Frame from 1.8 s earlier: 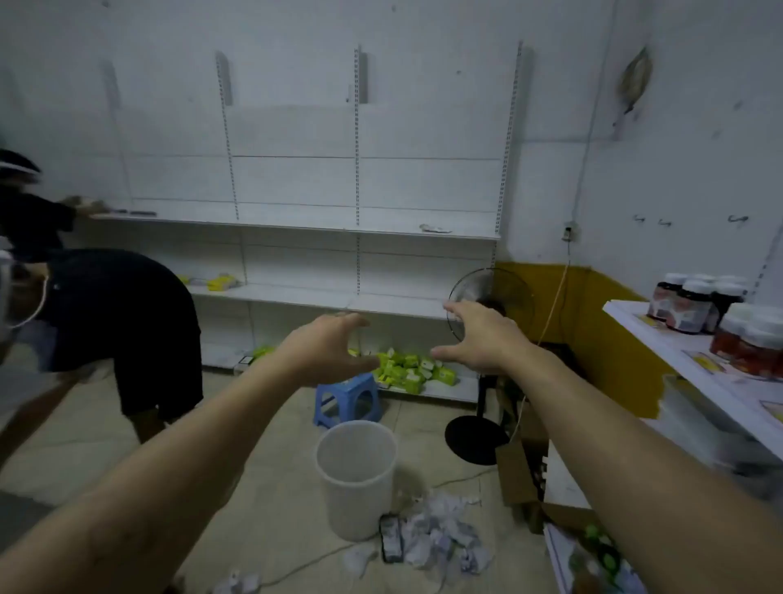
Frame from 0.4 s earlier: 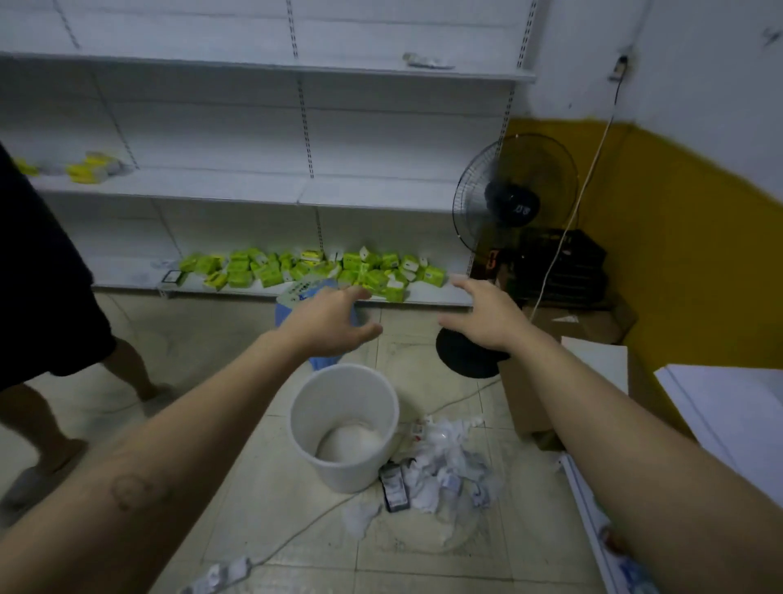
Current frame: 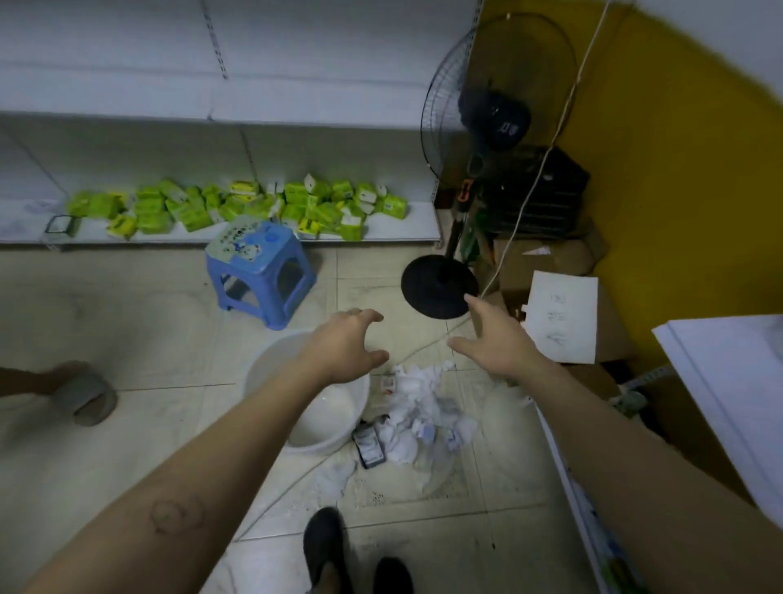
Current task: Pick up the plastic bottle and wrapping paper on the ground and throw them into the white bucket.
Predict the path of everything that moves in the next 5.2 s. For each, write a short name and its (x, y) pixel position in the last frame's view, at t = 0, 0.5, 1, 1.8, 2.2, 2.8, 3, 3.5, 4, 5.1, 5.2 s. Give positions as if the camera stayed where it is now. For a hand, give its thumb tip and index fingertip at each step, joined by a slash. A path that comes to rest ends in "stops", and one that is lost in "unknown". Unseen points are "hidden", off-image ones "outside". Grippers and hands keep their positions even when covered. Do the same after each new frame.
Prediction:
clear bottle with red and white label: (404, 383) (404, 383) (404, 383) (399, 384) (399, 365) (363, 345) (337, 373) hidden hidden hidden hidden
white paper scrap: hidden hidden hidden (388, 391) (394, 378) (335, 359) (325, 407) hidden hidden hidden hidden
black and silver wrapper: (368, 445) (368, 445) (368, 445) (368, 445) (368, 445) (368, 445) (368, 445) (368, 445) (371, 439) (381, 399) (385, 390)
left hand: (387, 350)/(378, 312) (399, 362)/(391, 341) (427, 380)/(411, 370) (389, 387)/(388, 385) (388, 372)/(388, 372) (339, 372)/(328, 367) (330, 412)/(311, 398) (398, 421)/(394, 412) (385, 451)/(363, 432) (395, 412)/(380, 395) (398, 406)/(386, 388)
right hand: (446, 338)/(467, 292) (442, 356)/(452, 334) (446, 367)/(445, 350) (411, 395)/(403, 376) (410, 378)/(409, 370) (374, 351)/(372, 334) (343, 378)/(339, 353) (387, 383)/(387, 378) (398, 417)/(376, 403) (402, 392)/(402, 388) (403, 379)/(401, 379)

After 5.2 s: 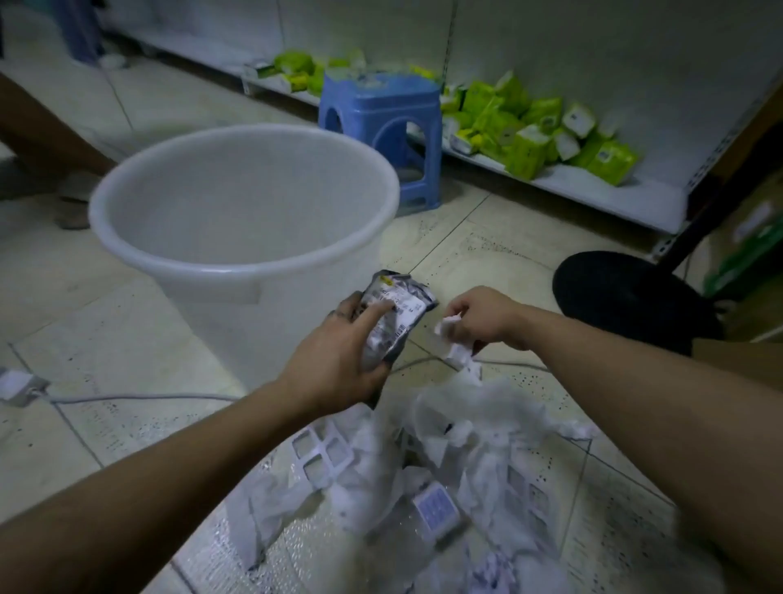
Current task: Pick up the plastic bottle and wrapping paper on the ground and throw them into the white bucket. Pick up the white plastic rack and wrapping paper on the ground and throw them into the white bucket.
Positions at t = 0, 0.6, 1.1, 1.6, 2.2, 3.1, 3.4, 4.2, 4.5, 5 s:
black and silver wrapper: (394, 312) (326, 137) hidden hidden hidden hidden hidden hidden hidden hidden
small white paper scrap: (455, 340) (417, 158) hidden hidden hidden hidden hidden hidden hidden hidden
white wrapping paper piece: (263, 508) (263, 508) (263, 508) (263, 508) (263, 508) (233, 489) (229, 433) (135, 184) (219, 245) hidden
white plastic rack: (322, 451) (322, 451) (322, 451) (322, 451) (322, 451) (298, 454) (280, 410) (235, 193) (288, 209) hidden
left hand: (396, 361)/(394, 298) (296, 161)/(317, 160) (298, 234)/(292, 194) (346, 372)/(347, 337) (282, 520)/(267, 447) (204, 477)/(223, 468) (217, 425)/(221, 432) (89, 187)/(114, 176) (223, 227)/(209, 178) (357, 333)/(355, 301)
right hand: (454, 336)/(450, 336) (425, 113)/(406, 146) (315, 196)/(310, 164) (366, 281)/(377, 218) (350, 441)/(343, 426) (286, 435)/(290, 433) (269, 384)/(264, 391) (283, 162)/(235, 160) (303, 210)/(292, 167) (389, 309)/(386, 232)

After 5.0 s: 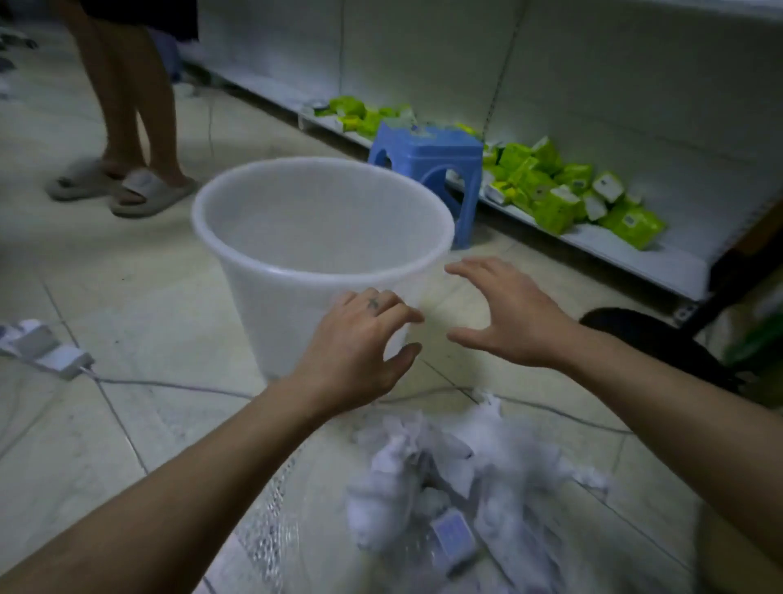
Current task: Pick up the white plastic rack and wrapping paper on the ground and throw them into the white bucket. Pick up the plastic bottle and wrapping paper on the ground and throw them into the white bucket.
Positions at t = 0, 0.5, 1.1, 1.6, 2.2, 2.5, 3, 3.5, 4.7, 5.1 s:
crumpled white tissue: (379, 502) (379, 502) (396, 460) (402, 426) (445, 262) (319, 201) hidden hidden hidden hidden
small crumpled white paper: hidden hidden (461, 422) (456, 421) (498, 256) (382, 217) hidden hidden hidden hidden
white plastic rack: hidden hidden (423, 480) (423, 480) (423, 480) (423, 480) (423, 480) (423, 480) (444, 400) (450, 213)
crumpled white wrapping paper: hidden hidden hidden hidden hidden hidden (449, 486) (449, 486) (481, 395) (488, 239)
left hand: (418, 348)/(418, 319) (379, 519)/(379, 457) (379, 475)/(372, 470) (381, 418)/(391, 427) (436, 257)/(439, 247) (325, 235)/(314, 202) (410, 338)/(419, 304) (394, 508)/(397, 450) (412, 399)/(406, 400) (419, 243)/(393, 278)
right hand: (444, 331)/(447, 263) (440, 477)/(443, 427) (463, 423)/(456, 432) (456, 431)/(452, 412) (481, 269)/(493, 262) (383, 229)/(379, 211) (407, 329)/(412, 259) (444, 501)/(448, 459) (476, 394)/(471, 392) (486, 240)/(489, 233)

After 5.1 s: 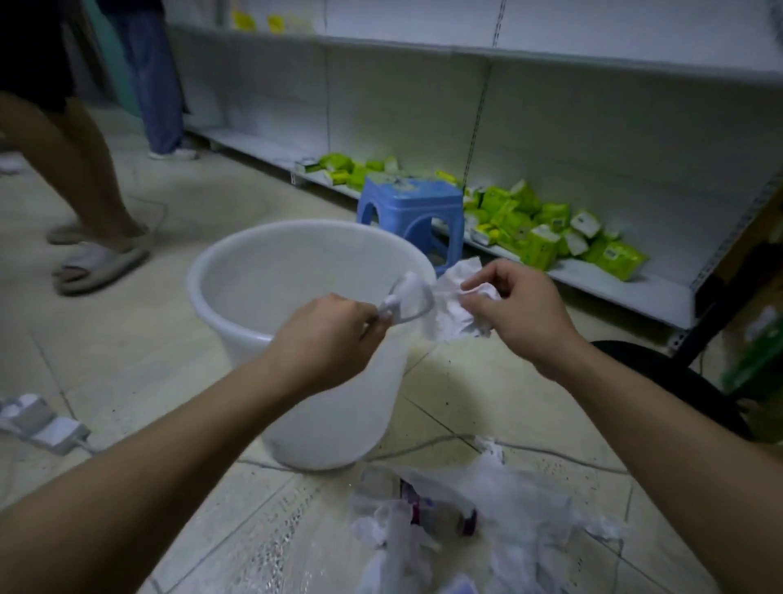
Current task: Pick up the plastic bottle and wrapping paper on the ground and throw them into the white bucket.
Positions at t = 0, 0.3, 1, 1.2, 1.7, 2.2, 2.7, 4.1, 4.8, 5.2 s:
white plastic rack: (406, 300) (272, 277) hidden hidden hidden hidden hidden hidden hidden hidden
crumpled white wrapping paper: (459, 300) (369, 236) hidden hidden hidden hidden hidden hidden hidden hidden
clear bottle with blue label: outside outside outside outside outside outside (421, 556) hidden hidden hidden
white wrapping paper wad: (391, 566) (391, 566) (391, 566) (391, 566) (391, 566) (397, 590) (361, 520) hidden hidden hidden
white wrapping paper sheet: hidden hidden hidden hidden hidden (507, 583) (507, 583) (507, 583) (507, 583) (484, 568)
left hand: (396, 307)/(374, 340) (279, 281)/(255, 305) (343, 330)/(335, 286) (384, 387)/(386, 350) (394, 579)/(386, 527) (378, 577)/(373, 580) (370, 488)/(357, 487) (373, 331)/(373, 293) (449, 547)/(444, 511) (438, 502)/(439, 459)
right hand: (460, 297)/(462, 291) (379, 231)/(377, 224) (362, 317)/(363, 257) (398, 350)/(394, 281) outside/(424, 553) outside/(419, 581) (436, 553)/(414, 492) (392, 300)/(411, 252) outside/(507, 534) (478, 576)/(476, 568)

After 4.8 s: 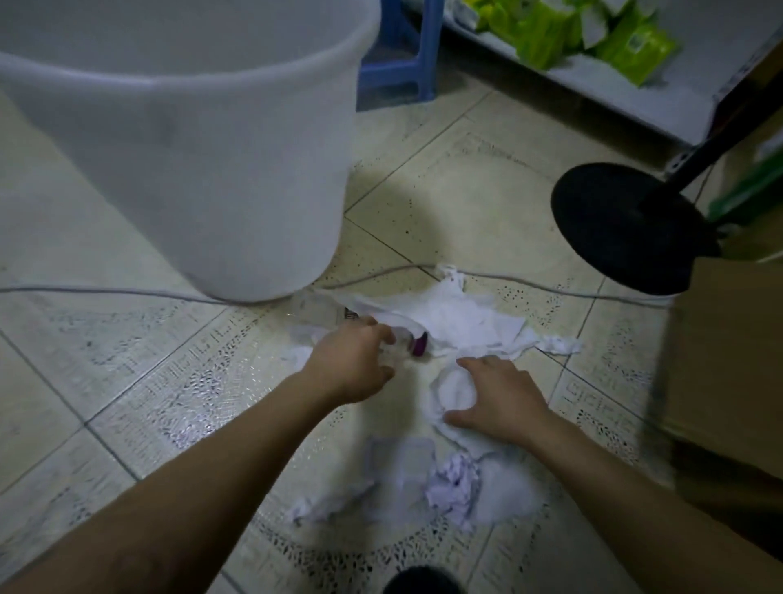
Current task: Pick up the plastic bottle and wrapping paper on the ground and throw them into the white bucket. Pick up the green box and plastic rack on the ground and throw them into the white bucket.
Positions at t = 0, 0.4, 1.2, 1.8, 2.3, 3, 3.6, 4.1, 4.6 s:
white wrapping paper sheet: (391, 306) (400, 314) (374, 297) outside outside hidden hidden hidden hidden
white wrapping paper sheet: (453, 398) (423, 387) (426, 313) outside outside hidden hidden hidden hidden
small green box: hidden hidden (449, 413) (449, 413) (449, 413) (449, 413) (449, 413) (443, 426) (440, 312)
white plastic rack: (497, 404) (497, 404) (497, 404) (497, 404) (497, 404) (497, 404) (497, 404) (491, 398) (525, 312)
left hand: (394, 369)/(391, 336) (387, 329)/(390, 286) (354, 272)/(367, 261) outside (108, 27)/(99, 6) (399, 142)/(414, 75) (426, 402)/(437, 368) (428, 409)/(441, 392) (437, 316)/(427, 303)
right hand: (441, 415)/(458, 355) (425, 392)/(424, 385) (458, 304)/(437, 299) (447, 9)/outside (210, 46)/(208, 13) (425, 174)/(432, 82) (471, 413)/(479, 369) (478, 438)/(495, 363) (489, 340)/(505, 335)

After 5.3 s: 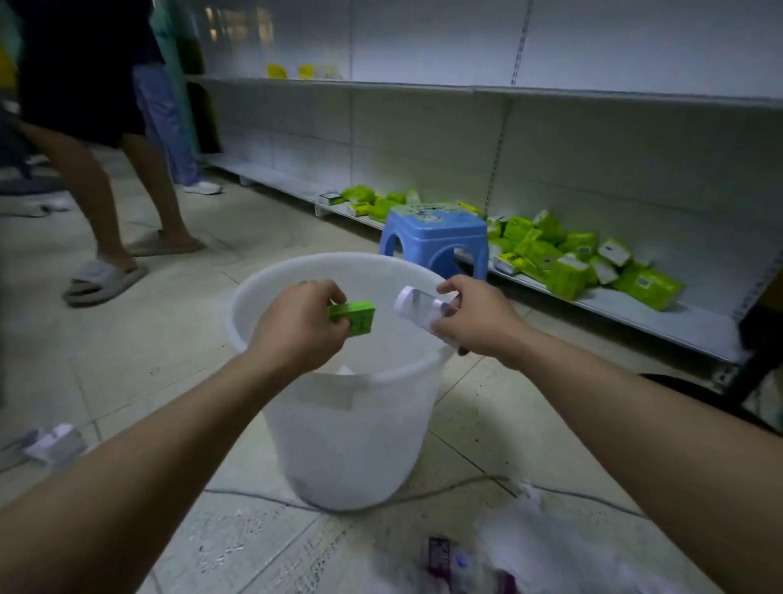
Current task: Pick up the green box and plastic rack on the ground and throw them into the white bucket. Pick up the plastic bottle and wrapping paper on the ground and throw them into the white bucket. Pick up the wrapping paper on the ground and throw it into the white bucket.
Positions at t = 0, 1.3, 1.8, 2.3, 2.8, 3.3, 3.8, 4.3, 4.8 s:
clear bottle with purple label: (443, 563) (443, 563) (442, 557) (554, 401) (387, 347) hidden hidden hidden hidden
twisted white paper wad: hidden outside (416, 593) (496, 399) (336, 363) hidden hidden hidden hidden
left hand: (343, 317)/(342, 297) outside/(429, 577) outside (484, 412)/(476, 412) (341, 335)/(325, 306) (486, 403)/(485, 377) (501, 574)/(492, 533) outside/(503, 546) (473, 576)/(471, 572)
right hand: (430, 322)/(436, 284) outside/(465, 540) outside/(474, 570) (558, 445)/(588, 434) (409, 256)/(420, 289) (501, 402)/(507, 367) outside/(547, 561) (560, 589)/(564, 551) (567, 585)/(556, 570)

